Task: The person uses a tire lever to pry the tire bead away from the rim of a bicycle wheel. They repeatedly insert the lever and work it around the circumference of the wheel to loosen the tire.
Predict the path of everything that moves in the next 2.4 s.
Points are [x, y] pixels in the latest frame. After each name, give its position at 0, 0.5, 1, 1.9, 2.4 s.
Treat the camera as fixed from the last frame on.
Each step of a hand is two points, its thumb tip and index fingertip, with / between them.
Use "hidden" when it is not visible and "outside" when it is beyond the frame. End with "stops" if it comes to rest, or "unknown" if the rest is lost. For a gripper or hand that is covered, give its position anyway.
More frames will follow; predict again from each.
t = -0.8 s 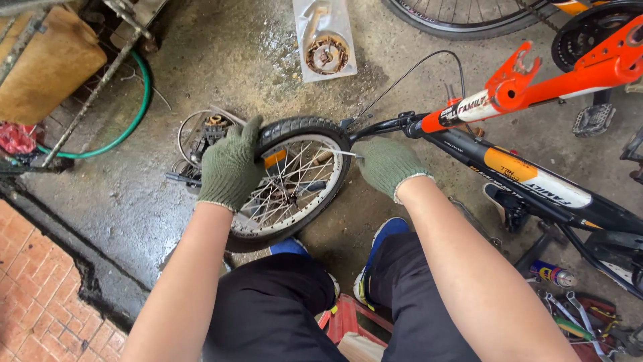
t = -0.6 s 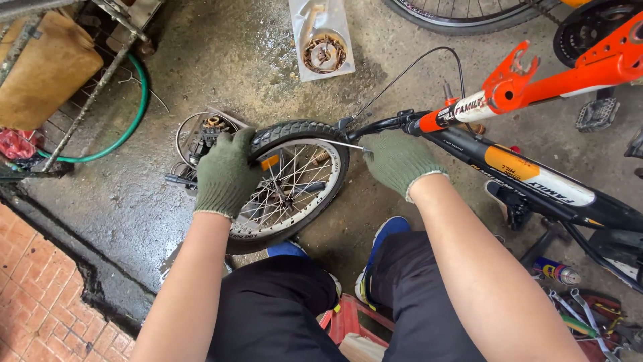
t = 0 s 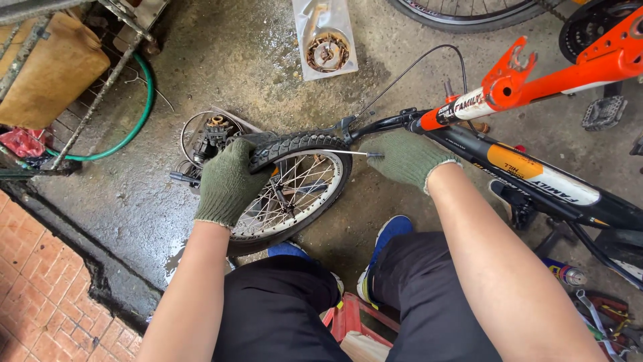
metal tire lever: [354, 153] [343, 158] [336, 162] [324, 163] hidden
left hand: [276, 169]/[254, 152] [271, 175]/[251, 152] [283, 174]/[270, 147] [272, 169]/[265, 147] [270, 168]/[260, 151]
right hand: [369, 158]/[373, 156] [361, 162]/[366, 166] [348, 166]/[357, 168] [337, 181]/[348, 187] [291, 229]/[308, 214]

